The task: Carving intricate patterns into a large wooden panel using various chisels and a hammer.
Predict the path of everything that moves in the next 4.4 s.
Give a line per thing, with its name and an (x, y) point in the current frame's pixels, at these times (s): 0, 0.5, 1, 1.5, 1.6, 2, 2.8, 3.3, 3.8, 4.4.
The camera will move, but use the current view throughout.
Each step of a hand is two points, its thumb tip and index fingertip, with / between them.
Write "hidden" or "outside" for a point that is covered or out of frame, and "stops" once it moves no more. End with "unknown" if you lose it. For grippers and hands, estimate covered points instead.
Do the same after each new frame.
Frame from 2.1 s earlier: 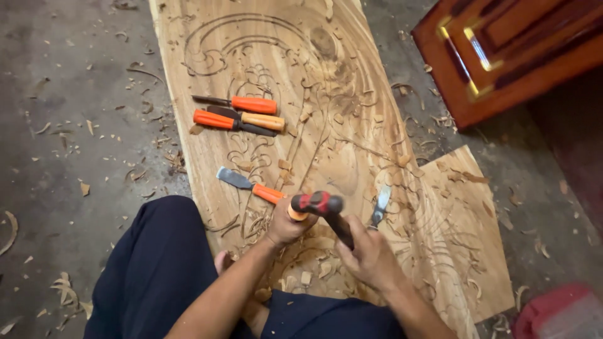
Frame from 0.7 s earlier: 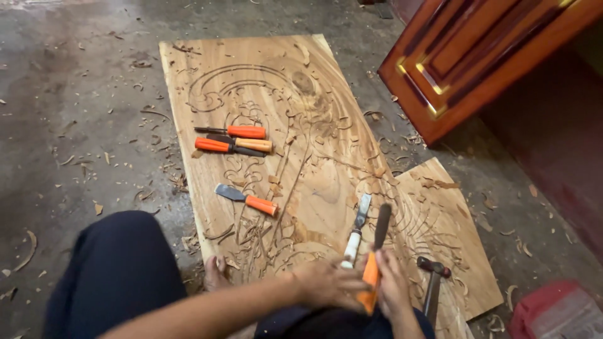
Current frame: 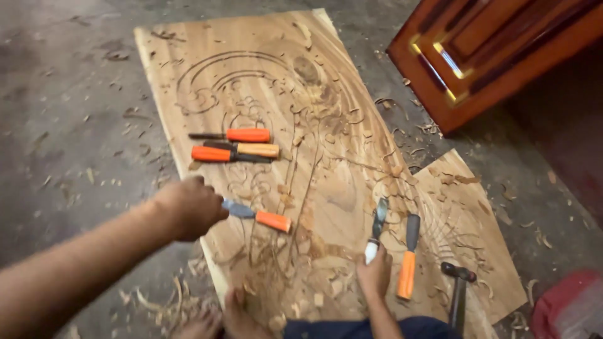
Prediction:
white-handled flat chisel: (375, 235) (371, 236) (374, 220) (367, 226) (368, 232) (292, 286) (315, 281) (305, 289) (288, 275) (289, 268)
left hand: (203, 222)/(207, 221) (272, 209)/(284, 200) (260, 187)/(274, 172) (300, 231)/(305, 226) (286, 266)/(295, 267) (289, 269)/(298, 274) (304, 273)/(311, 280) (298, 274)/(305, 278) (286, 260)/(292, 267) (288, 254)/(291, 263)
right hand: (359, 257)/(381, 244) (362, 255)/(376, 250) (364, 241)/(379, 237) (358, 243)/(373, 238) (350, 252)/(367, 248) (285, 327)/(305, 309) (329, 323)/(331, 304) (313, 338)/(319, 318) (277, 334)/(289, 320) (296, 312)/(299, 295)

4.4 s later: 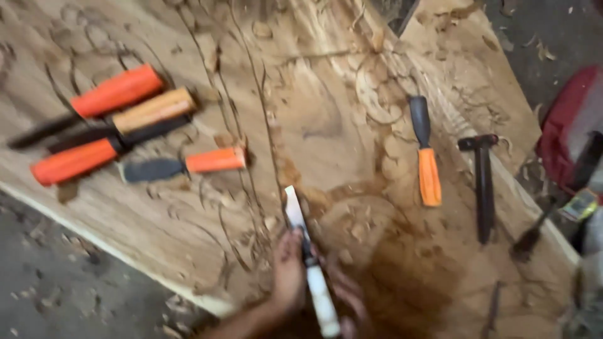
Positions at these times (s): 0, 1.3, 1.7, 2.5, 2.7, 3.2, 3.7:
white-handled flat chisel: (310, 259) (321, 275) (319, 272) (312, 263) (312, 259) (326, 226) (365, 266)
left hand: (299, 237)/(309, 246) (313, 260)/(323, 263) (309, 247)/(319, 254) (299, 228)/(310, 240) (297, 221)/(307, 232) (318, 202)/(331, 208) (284, 220)/(283, 197)
right hand: (344, 308)/(336, 281) (334, 318)/(334, 285) (328, 314)/(332, 283) (352, 304)/(341, 274) (357, 305)/(344, 274) (334, 279)/(343, 250) (353, 303)/(356, 281)

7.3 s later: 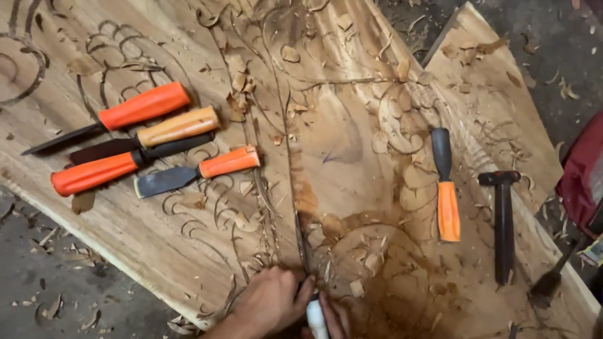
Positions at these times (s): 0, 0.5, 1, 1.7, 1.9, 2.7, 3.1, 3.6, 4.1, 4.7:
white-handled flat chisel: (310, 286) (311, 279) (310, 282) (314, 290) (315, 291) (315, 250) (309, 280) (311, 288) (310, 272) (316, 283)
left hand: (311, 280)/(289, 295) (312, 274)/(301, 284) (309, 276)/(296, 290) (310, 269)/(290, 280) (311, 264)/(298, 285) (296, 228)/(300, 237) (303, 277)/(310, 275) (309, 269)/(317, 279) (307, 250)/(316, 260) (309, 249)/(316, 257)
right hand: outside/(324, 308) (314, 335)/(323, 306) (313, 325)/(320, 301) (331, 319)/(321, 308) (322, 329)/(327, 300) (318, 289)/(327, 255) unknown

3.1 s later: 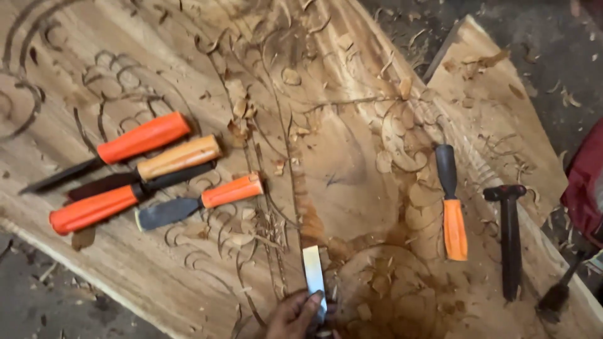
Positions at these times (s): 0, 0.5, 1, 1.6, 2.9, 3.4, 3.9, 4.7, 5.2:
white-handled flat chisel: (318, 297) (320, 305) (318, 288) (325, 299) (335, 263) (321, 293) (322, 302) (317, 284) (311, 249)
left hand: (311, 295)/(319, 292) (317, 286)/(326, 295) (314, 267)/(323, 277) (316, 265)/(324, 273) (332, 239)/(342, 251) (313, 271)/(324, 281) (317, 281)/(327, 289) (310, 256)/(317, 269) (304, 220)/(316, 235)

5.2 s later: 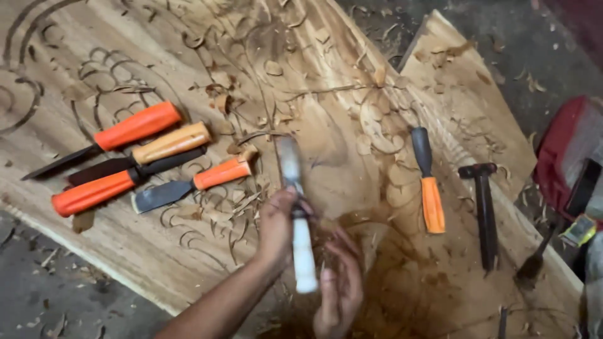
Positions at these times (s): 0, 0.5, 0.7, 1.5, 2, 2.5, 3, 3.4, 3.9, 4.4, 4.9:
white-handled flat chisel: (298, 214) (341, 268) (328, 270) (309, 287) (310, 279) (310, 266) (320, 269) (317, 257) (315, 230) (330, 246) (305, 265)
left hand: (290, 189)/(302, 202) (294, 226)/(286, 198) (301, 236)/(301, 219) (309, 266)/(317, 271) (308, 251)/(317, 257) (304, 238)/(310, 245) (308, 230)/(315, 237) (314, 227)/(322, 233) (310, 206)/(319, 215) (327, 219)/(338, 226) (298, 242)/(308, 246)
right hand: (333, 268)/(332, 239) (337, 305)/(344, 278) (330, 310)/(339, 279) (314, 330)/(319, 298) (315, 315)/(320, 282) (353, 312)/(342, 279) (346, 309)/(343, 286) (362, 292)/(344, 273) (371, 285)/(348, 263) (354, 283)/(359, 257) (324, 289)/(325, 255)

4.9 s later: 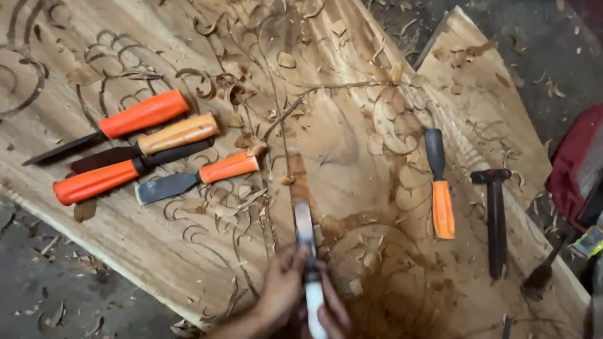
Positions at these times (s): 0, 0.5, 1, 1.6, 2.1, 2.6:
white-handled flat chisel: (310, 272) (311, 276) (309, 256) (324, 265) (306, 263) (304, 243)
left hand: (303, 249)/(313, 253) (306, 250)/(316, 258) (301, 224)/(312, 237) (317, 237)/(328, 243) (298, 245)/(309, 254) (299, 224)/(309, 235)
right hand: (327, 299)/(330, 264) (324, 306)/(322, 270) (322, 284)/(321, 251) (322, 311)/(329, 275) (310, 303)/(316, 264) (310, 291)/(318, 251)

